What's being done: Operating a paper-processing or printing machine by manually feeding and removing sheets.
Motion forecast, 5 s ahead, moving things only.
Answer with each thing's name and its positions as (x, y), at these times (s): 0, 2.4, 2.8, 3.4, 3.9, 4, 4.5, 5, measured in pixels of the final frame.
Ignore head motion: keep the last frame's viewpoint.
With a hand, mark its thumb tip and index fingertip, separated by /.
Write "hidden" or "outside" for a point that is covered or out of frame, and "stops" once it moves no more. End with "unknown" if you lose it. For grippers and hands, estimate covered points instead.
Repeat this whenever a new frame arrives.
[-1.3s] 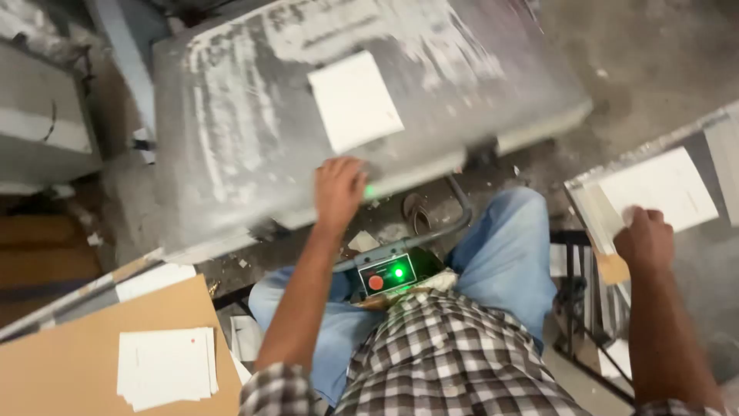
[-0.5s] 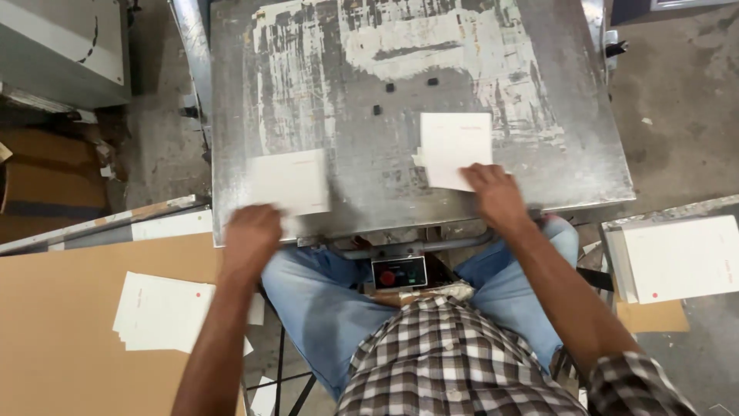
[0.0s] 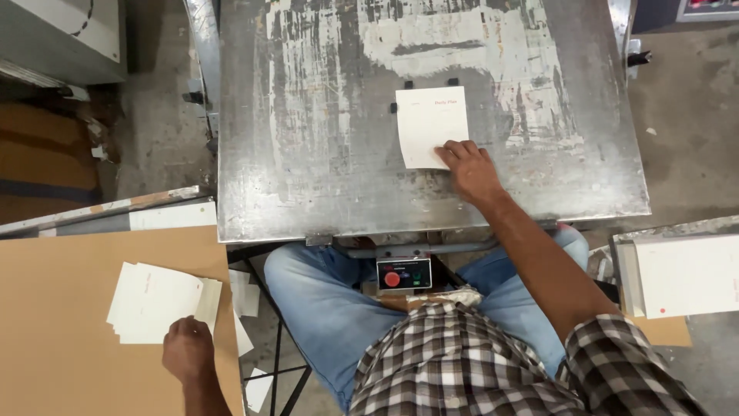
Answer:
white printed sheet: (159, 304) hidden hidden (184, 318) (184, 318) (184, 318) hidden hidden
white printed sheet: (432, 127) hidden hidden (458, 128) (423, 169) (369, 180) (162, 312) (164, 318)
white printed sheet: (691, 275) outside outside (722, 282) (585, 150) (520, 161) (446, 140) (439, 138)
right hand: (457, 171)/(440, 149) (657, 301)/(683, 283) (651, 306)/(672, 287) (696, 299)/(695, 285) (576, 197)/(576, 175) (522, 199)/(510, 173) (463, 177)/(446, 159) (465, 176)/(447, 157)

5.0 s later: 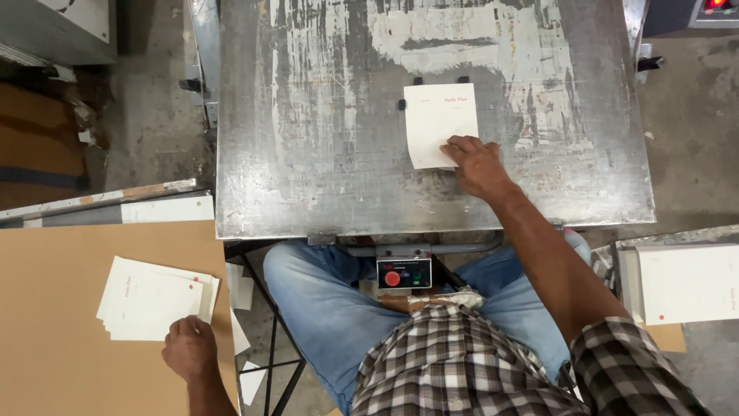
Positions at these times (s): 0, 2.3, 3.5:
white printed sheet: (152, 302) hidden (174, 288)
white printed sheet: (441, 125) hidden (364, 161)
white printed sheet: (692, 285) (700, 281) (502, 141)
left hand: (194, 320)/(196, 325) (271, 257)/(272, 246) (334, 197)/(339, 190)
right hand: (465, 168)/(446, 148) (631, 294)/(655, 279) (518, 190)/(502, 165)

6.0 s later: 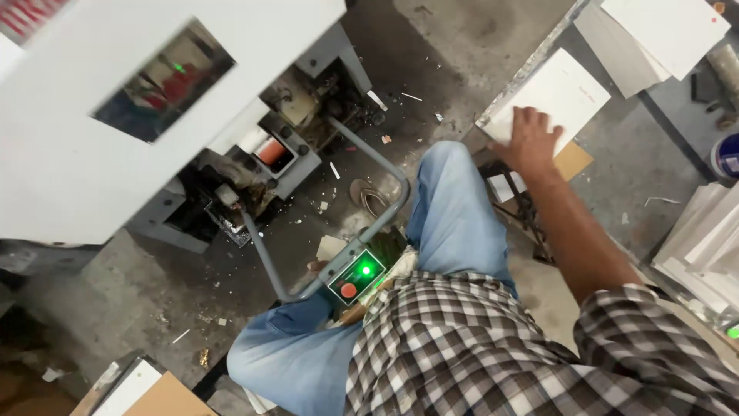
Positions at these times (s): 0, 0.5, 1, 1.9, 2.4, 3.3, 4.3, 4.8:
white printed sheet: hidden hidden hidden (231, 197) outside outside hidden hidden
white printed sheet: (551, 102) (552, 104) (543, 113) (490, 71) (265, 191) (241, 199) (139, 78) hidden
right hand: (491, 149)/(516, 109) (527, 154)/(543, 110) (523, 161)/(532, 125) (513, 103)/(509, 90) (329, 203)/(302, 195) (304, 215)/(277, 191) (282, 142)/(275, 112) (512, 160)/(541, 117)

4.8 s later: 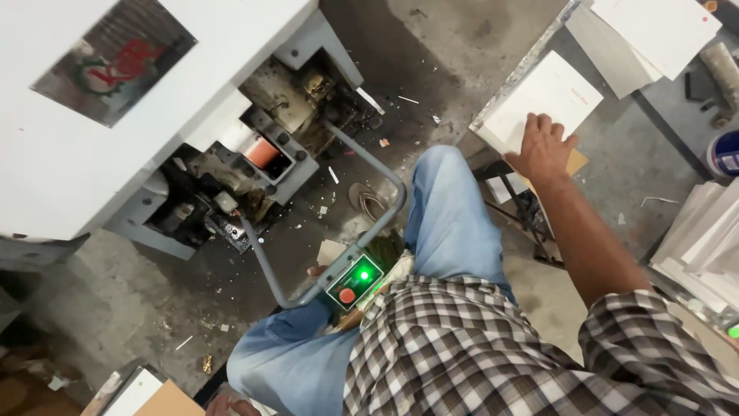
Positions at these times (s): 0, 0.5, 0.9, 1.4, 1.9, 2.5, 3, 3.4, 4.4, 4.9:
white printed sheet: hidden hidden hidden (241, 185) (210, 255) outside outside outside stops
white printed sheet: (543, 106) (548, 112) (542, 111) (541, 118) (356, 96) (252, 181) (257, 183) (262, 179) hidden hidden
right hand: (505, 159)/(533, 116) (523, 161)/(535, 118) (522, 157)/(530, 124) (541, 143)/(536, 130) (402, 136)/(384, 120) (302, 197)/(275, 193) (304, 198)/(276, 193) (289, 216)/(273, 182) (444, 144)/(454, 113) (520, 158)/(533, 119)

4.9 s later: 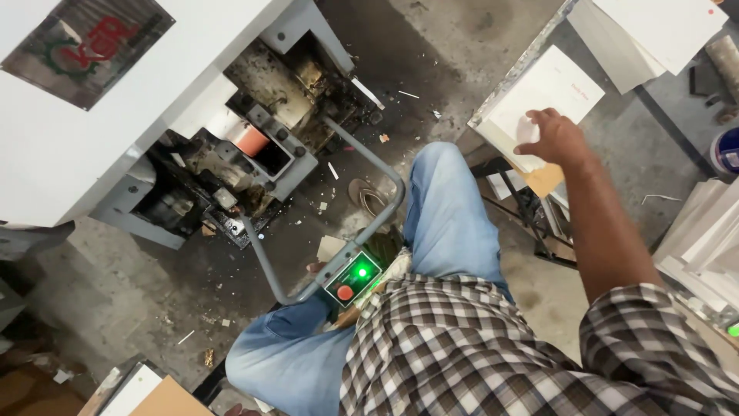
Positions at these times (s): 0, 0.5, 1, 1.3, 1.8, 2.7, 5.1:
white printed sheet: hidden hidden (214, 152) (246, 178) (140, 359) outside hidden
white printed sheet: (545, 101) (546, 111) (548, 106) (543, 75) (300, 167) (255, 178) hidden
white printed sheet: hidden hidden hidden (502, 150) (502, 150) (502, 150) (547, 107)
right hand: (516, 152)/(529, 114) (519, 159)/(527, 122) (535, 142)/(529, 129) (539, 110)/(533, 104) (348, 188)/(317, 181) (304, 192)/(277, 191) (522, 155)/(532, 120)

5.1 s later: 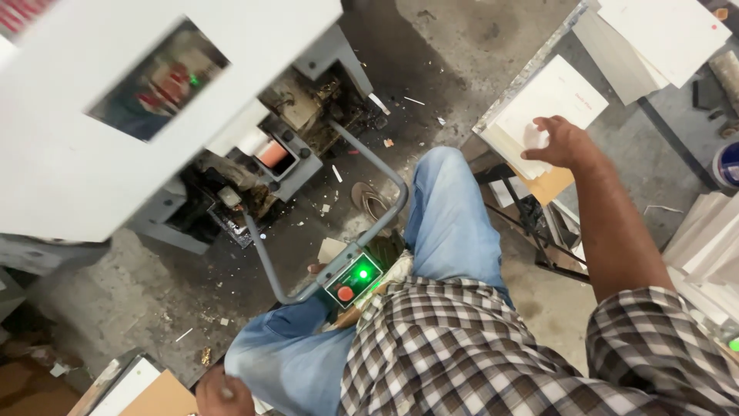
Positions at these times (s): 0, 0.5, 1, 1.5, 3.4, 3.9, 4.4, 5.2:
white printed sheet: hidden (230, 145) (247, 189) outside hidden hidden hidden outside
white printed sheet: (552, 111) (552, 117) (478, 53) (244, 191) hidden hidden hidden (223, 200)
white printed sheet: hidden hidden (540, 122) (540, 122) (540, 122) (551, 108) (554, 115) (576, 92)
right hand: (525, 158)/(536, 123) (554, 141)/(551, 133) (509, 80)/(508, 67) (325, 193)/(297, 184) (325, 144)/(320, 117) (515, 161)/(540, 124) (528, 161)/(540, 126) (577, 117)/(574, 107)

